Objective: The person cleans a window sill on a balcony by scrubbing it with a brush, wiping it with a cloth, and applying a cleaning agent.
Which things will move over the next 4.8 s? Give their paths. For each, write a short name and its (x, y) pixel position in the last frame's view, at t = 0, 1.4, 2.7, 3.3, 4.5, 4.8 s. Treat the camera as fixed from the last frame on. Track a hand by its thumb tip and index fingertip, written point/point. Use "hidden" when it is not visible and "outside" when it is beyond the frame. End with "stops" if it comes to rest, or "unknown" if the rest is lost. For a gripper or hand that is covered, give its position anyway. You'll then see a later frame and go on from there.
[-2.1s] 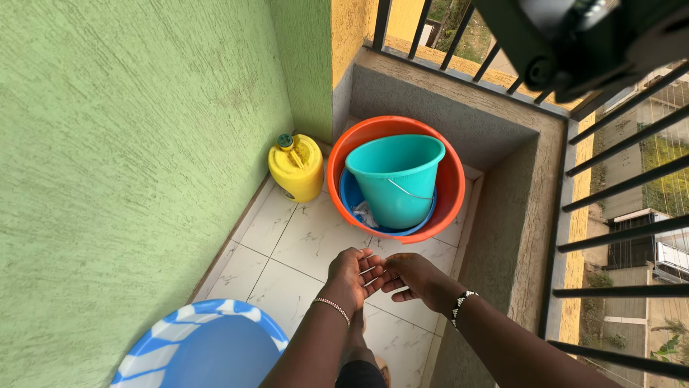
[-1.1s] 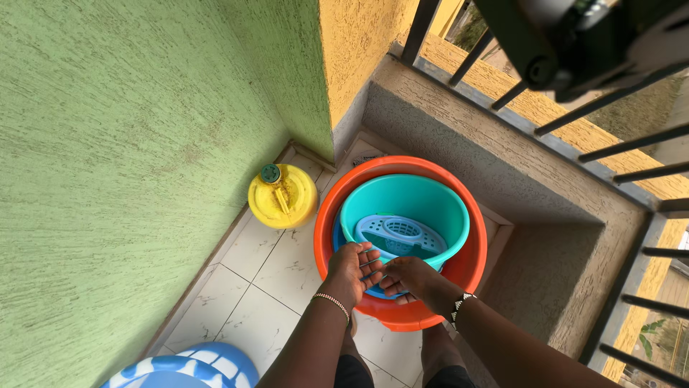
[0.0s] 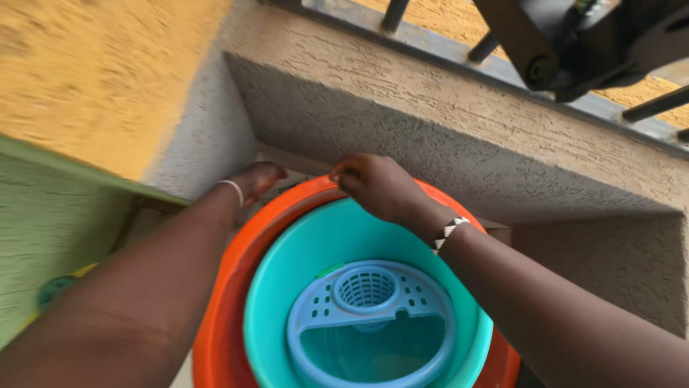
black scrub brush with white bristles: (289, 185) (323, 155) hidden hidden hidden hidden
left hand: (284, 173)/(275, 173) (314, 148)/(307, 149) unknown
right hand: (342, 181)/(339, 176) (348, 197)/(340, 147) unknown

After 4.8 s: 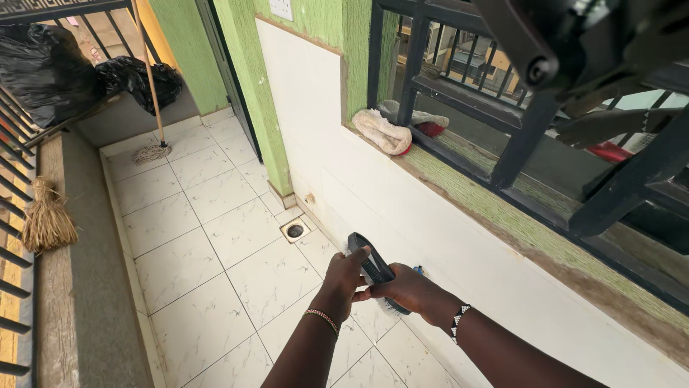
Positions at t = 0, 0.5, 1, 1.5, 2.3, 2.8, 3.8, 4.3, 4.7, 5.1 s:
black scrub brush with white bristles: (376, 271) (401, 184) (418, 175) (457, 236) outside outside outside (351, 387) (338, 197) (361, 129)
fluffy off-white cloth: (380, 131) (380, 131) (379, 129) (388, 220) outside outside outside hidden hidden hidden
small red oval brush: (402, 150) (407, 166) (415, 188) (425, 216) outside outside outside hidden hidden hidden
left hand: (366, 250)/(361, 259) (381, 169)/(379, 169) (402, 155)/(403, 138) (455, 176)/(453, 192) outside outside outside outside (339, 189)/(338, 201) (335, 146)/(345, 156)
right hand: (367, 293)/(377, 288) (387, 192)/(398, 196) (400, 173)/(409, 187) (439, 227)/(450, 237) outside outside outside outside (319, 207)/(347, 212) (350, 132)/(369, 127)

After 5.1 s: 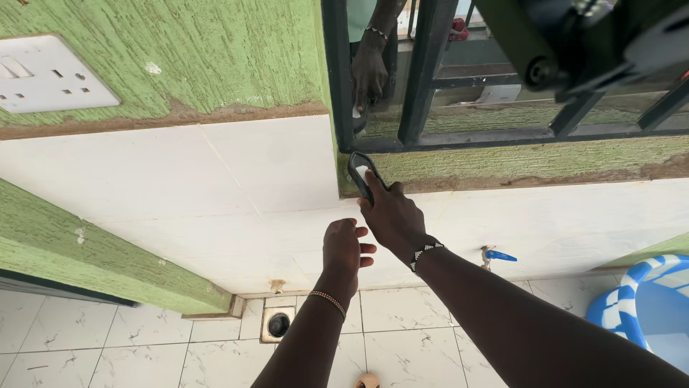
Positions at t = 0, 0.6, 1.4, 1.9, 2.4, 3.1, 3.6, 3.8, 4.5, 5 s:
black scrub brush with white bristles: (365, 180) (476, 146) (542, 153) (552, 172) (416, 181) (686, 157) (521, 166) (420, 164) (554, 158) (451, 163)
left hand: (347, 225)/(355, 222) (361, 221)/(366, 221) (378, 216)/(383, 215) (382, 215)/(391, 217) (408, 229)/(396, 220) (462, 229)/(467, 224) (442, 216)/(427, 187) (431, 226)/(416, 192) (429, 212)/(422, 213) (426, 211)/(420, 211)
right hand: (358, 196)/(367, 168) (473, 163)/(490, 145) (523, 176)/(554, 152) (551, 193)/(561, 168) (431, 207)/(431, 172) outside/(673, 157) (550, 154)/(508, 165) (437, 187)/(436, 140) (568, 180)/(572, 148) (467, 184)/(472, 151)

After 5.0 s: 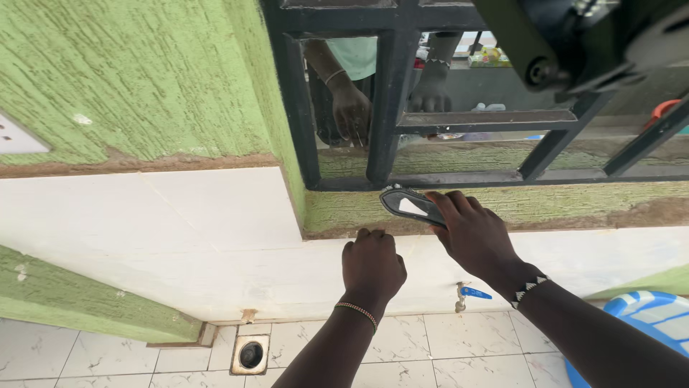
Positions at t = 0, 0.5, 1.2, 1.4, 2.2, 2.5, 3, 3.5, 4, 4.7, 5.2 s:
black scrub brush with white bristles: (417, 207) (606, 210) (513, 140) (608, 205) (513, 206) (681, 241) (411, 232) (380, 221) (348, 211) (356, 201) (362, 215)
left hand: (390, 255)/(385, 254) (398, 245)/(390, 247) (394, 255)/(387, 255) (394, 255)/(388, 255) (387, 283)/(379, 283) (389, 280)/(383, 281) (384, 274)/(381, 271) (396, 269)/(395, 273) (403, 292)/(397, 275) (388, 346)/(387, 348) (388, 337)/(387, 340)
right hand: (431, 229)/(438, 196) (598, 240)/(617, 208) (497, 168)/(526, 166) (590, 181)/(588, 199) (515, 230)/(521, 204) (650, 243)/(674, 235) (422, 259)/(422, 229) unknown

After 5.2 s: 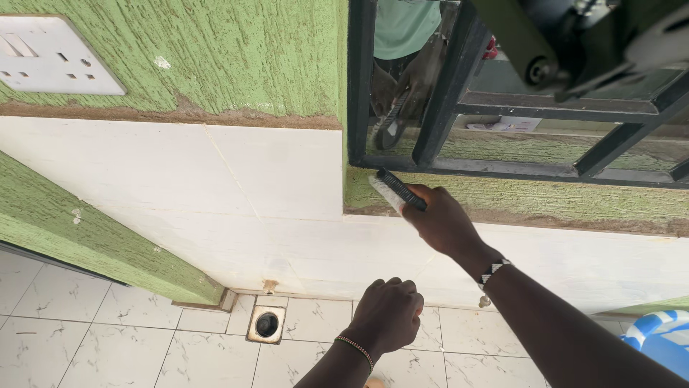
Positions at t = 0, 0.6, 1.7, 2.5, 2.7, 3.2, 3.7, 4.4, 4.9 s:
black scrub brush with white bristles: (398, 193) (427, 217) outside outside (533, 195) (606, 209) (479, 212) (686, 228) (464, 213)
left hand: (412, 318)/(411, 321) (396, 264)/(395, 271) (397, 237)/(396, 207) (401, 237)/(395, 207) (400, 243)/(394, 205) (386, 260)/(392, 208) (397, 255)/(387, 211) (390, 251)/(387, 212) (397, 257)/(390, 214)
right hand: (403, 209)/(404, 191) (440, 231)/(438, 205) (654, 243)/outside (663, 243)/outside (533, 219)/(554, 190) (591, 233)/(607, 208) (490, 238)/(502, 205) (654, 240)/outside (467, 243)/(476, 208)

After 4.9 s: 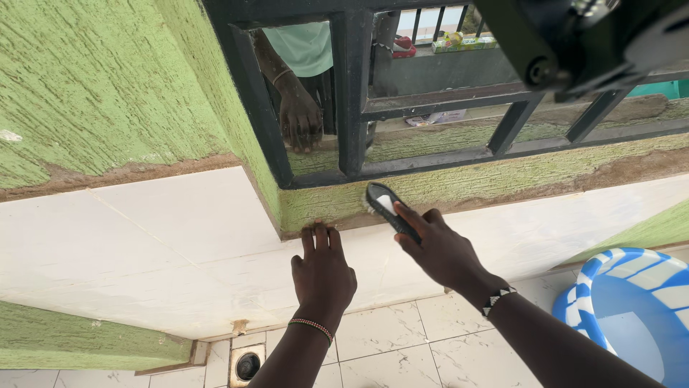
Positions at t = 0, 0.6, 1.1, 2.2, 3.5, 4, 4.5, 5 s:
black scrub brush with white bristles: (392, 211) (522, 200) (371, 206) (553, 168) (671, 155) (425, 192) (335, 194) (321, 194)
left hand: (341, 268)/(326, 227) (352, 262)/(331, 223) (382, 231)/(358, 207) (505, 223)/(481, 190) (492, 232)/(477, 193) (446, 250)/(436, 227) (404, 252)/(386, 226) (405, 258)/(398, 254)
right hand: (399, 239)/(402, 204) (509, 218)/(540, 196) (382, 230)/(375, 194) (576, 196)/(575, 164) (649, 166)/(663, 149) (452, 203)/(428, 183) (358, 203)/(335, 170) (341, 201)/(310, 183)

